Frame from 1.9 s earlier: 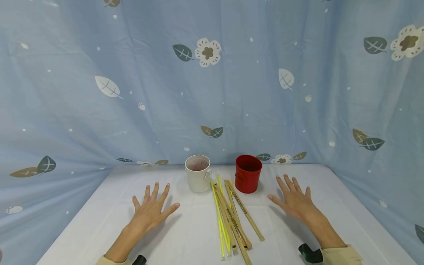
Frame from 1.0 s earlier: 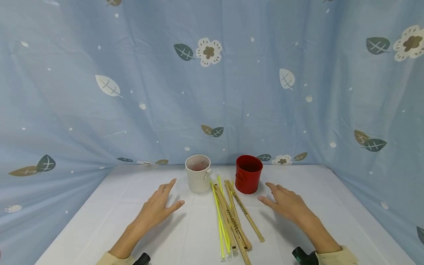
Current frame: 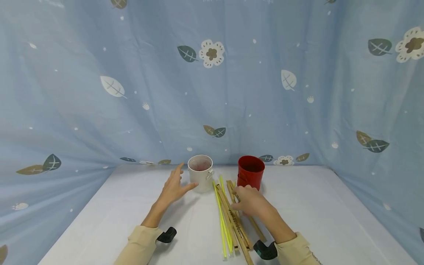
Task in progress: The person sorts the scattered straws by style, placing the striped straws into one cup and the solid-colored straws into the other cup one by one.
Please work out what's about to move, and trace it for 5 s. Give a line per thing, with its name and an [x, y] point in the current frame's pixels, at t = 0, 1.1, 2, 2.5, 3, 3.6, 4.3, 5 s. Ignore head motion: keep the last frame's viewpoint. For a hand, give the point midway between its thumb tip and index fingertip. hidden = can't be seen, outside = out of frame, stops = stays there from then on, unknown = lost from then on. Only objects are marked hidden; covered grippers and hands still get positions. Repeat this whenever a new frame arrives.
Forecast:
brown paper-wrapped straw: [233, 222] [234, 223] [237, 220] [235, 213] [232, 203] [231, 197] [226, 174] [218, 147]
left hand: [188, 174] [197, 167] stops
right hand: [229, 204] [225, 210] [227, 205] [227, 197] [226, 189] [226, 183] [223, 164] [216, 139]

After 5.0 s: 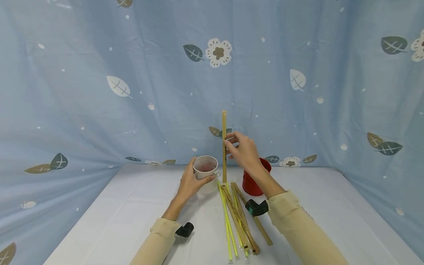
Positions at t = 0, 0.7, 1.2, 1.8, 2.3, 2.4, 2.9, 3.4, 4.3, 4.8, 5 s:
brown paper-wrapped straw: [225, 147] [218, 135] [214, 142] [212, 156] [211, 160] stops
right hand: [222, 140] [216, 129] [214, 135] [210, 151] [208, 156] [208, 156] [208, 156] [208, 154] [217, 169] [223, 184] [225, 187]

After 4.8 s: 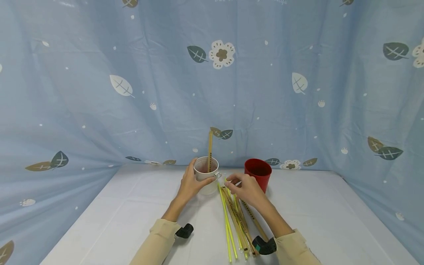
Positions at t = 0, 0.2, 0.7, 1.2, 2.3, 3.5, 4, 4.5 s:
brown paper-wrapped straw: [238, 219] [238, 219] [238, 219] [238, 219] [245, 224] [253, 225] [253, 222] [255, 220]
right hand: [224, 185] [225, 188] [226, 193] [227, 200] [228, 205] [228, 206] [229, 204] [229, 202]

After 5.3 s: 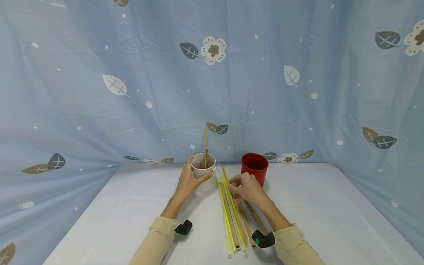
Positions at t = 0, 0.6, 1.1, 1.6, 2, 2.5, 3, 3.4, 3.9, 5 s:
brown paper-wrapped straw: [235, 204] [234, 199] [233, 194] [229, 184] [224, 173] [223, 161] [220, 149] [219, 137] [217, 136] [215, 135]
right hand: [227, 187] [229, 183] [227, 177] [225, 173] [223, 169] [221, 157] [219, 146] [218, 136] [215, 135] [213, 135]

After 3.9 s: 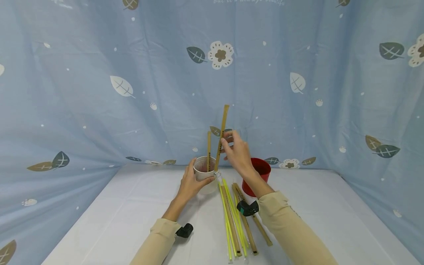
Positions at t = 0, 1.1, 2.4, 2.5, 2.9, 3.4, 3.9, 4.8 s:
brown paper-wrapped straw: [221, 139] [219, 138] [208, 157] [207, 159] stops
right hand: [220, 138] [218, 138] [206, 159] [206, 159] [206, 161] [209, 161] [217, 170] [226, 177]

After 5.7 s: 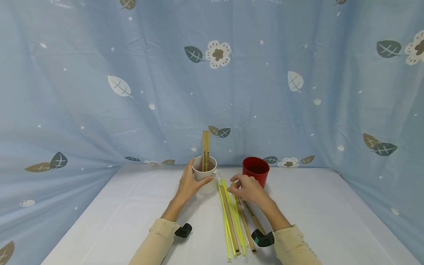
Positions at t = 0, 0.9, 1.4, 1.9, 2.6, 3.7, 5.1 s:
brown paper-wrapped straw: [242, 216] [242, 216] [243, 216] [244, 217] [244, 217] [242, 214] [237, 205]
right hand: [228, 187] [233, 201] [235, 205] [235, 205] [234, 204] [232, 199] [230, 196]

